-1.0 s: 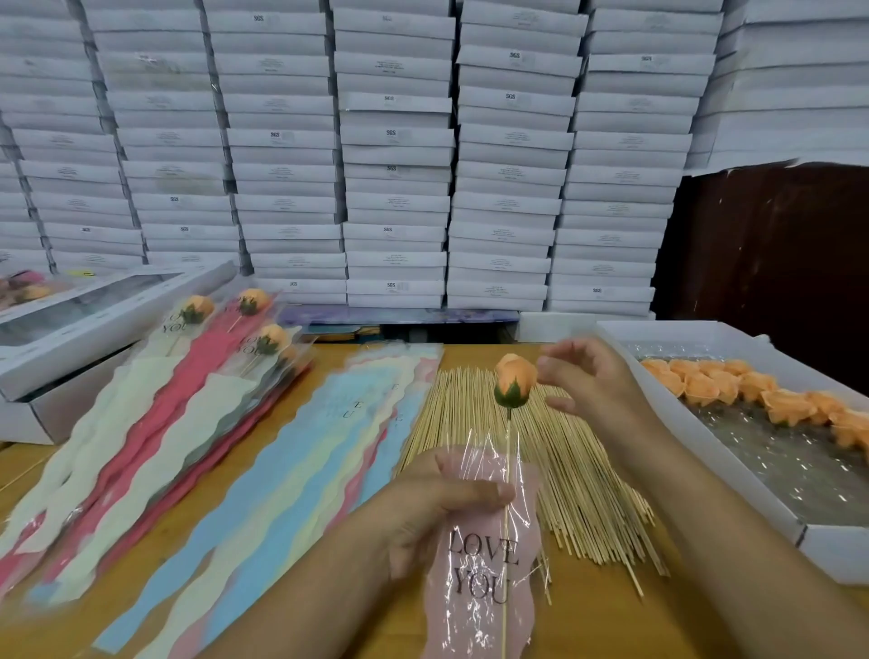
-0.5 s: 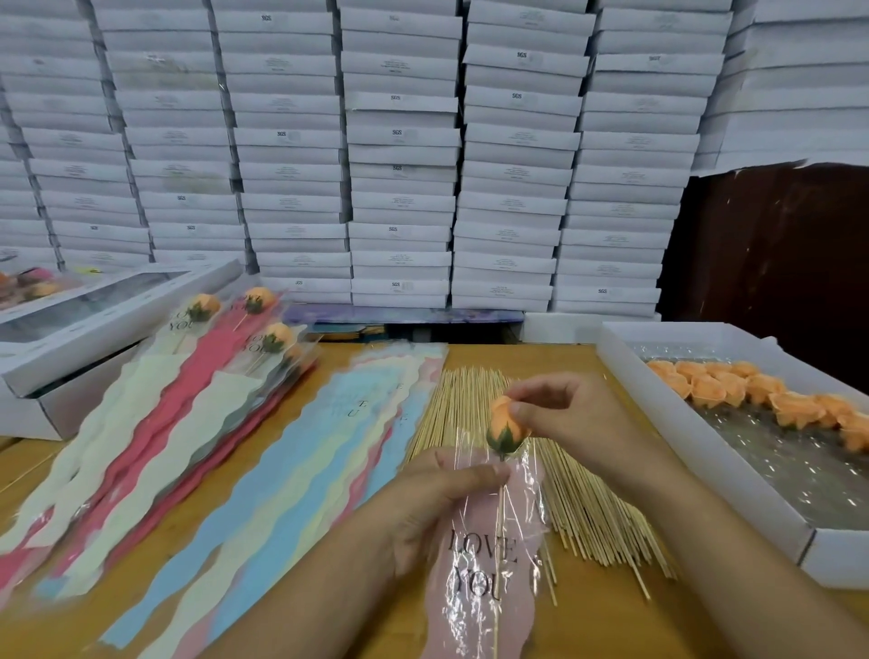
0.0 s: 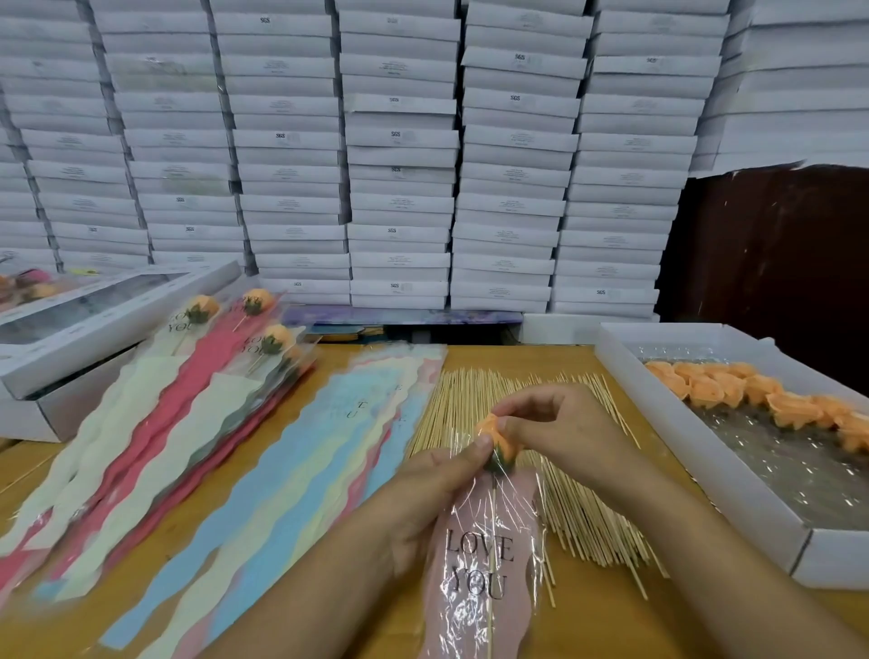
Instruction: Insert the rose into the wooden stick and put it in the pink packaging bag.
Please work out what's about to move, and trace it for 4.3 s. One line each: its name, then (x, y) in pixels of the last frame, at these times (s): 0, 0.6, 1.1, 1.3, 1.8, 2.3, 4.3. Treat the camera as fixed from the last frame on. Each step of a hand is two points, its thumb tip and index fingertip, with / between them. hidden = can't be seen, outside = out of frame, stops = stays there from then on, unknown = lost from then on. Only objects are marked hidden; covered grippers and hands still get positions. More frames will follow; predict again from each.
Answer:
orange rose on a wooden stick: (498, 442) (472, 496) (473, 480) (471, 479) (488, 465) (524, 425) (221, 302)
pink LOVE YOU packaging bag: (478, 577) (458, 574) (475, 565) (473, 566) (479, 567) (489, 542) (159, 383)
left hand: (500, 444)/(499, 473) (472, 428)/(493, 452) (443, 410)/(478, 428) (450, 404)/(478, 427) (413, 386)/(422, 364) (512, 579)/(508, 579) (160, 437)/(115, 422)
right hand: (496, 424)/(489, 414) (471, 445)/(458, 412) (486, 445)/(503, 398) (470, 516)/(467, 502) (490, 496)/(481, 511) (521, 449)/(499, 453) (534, 508)/(517, 488)

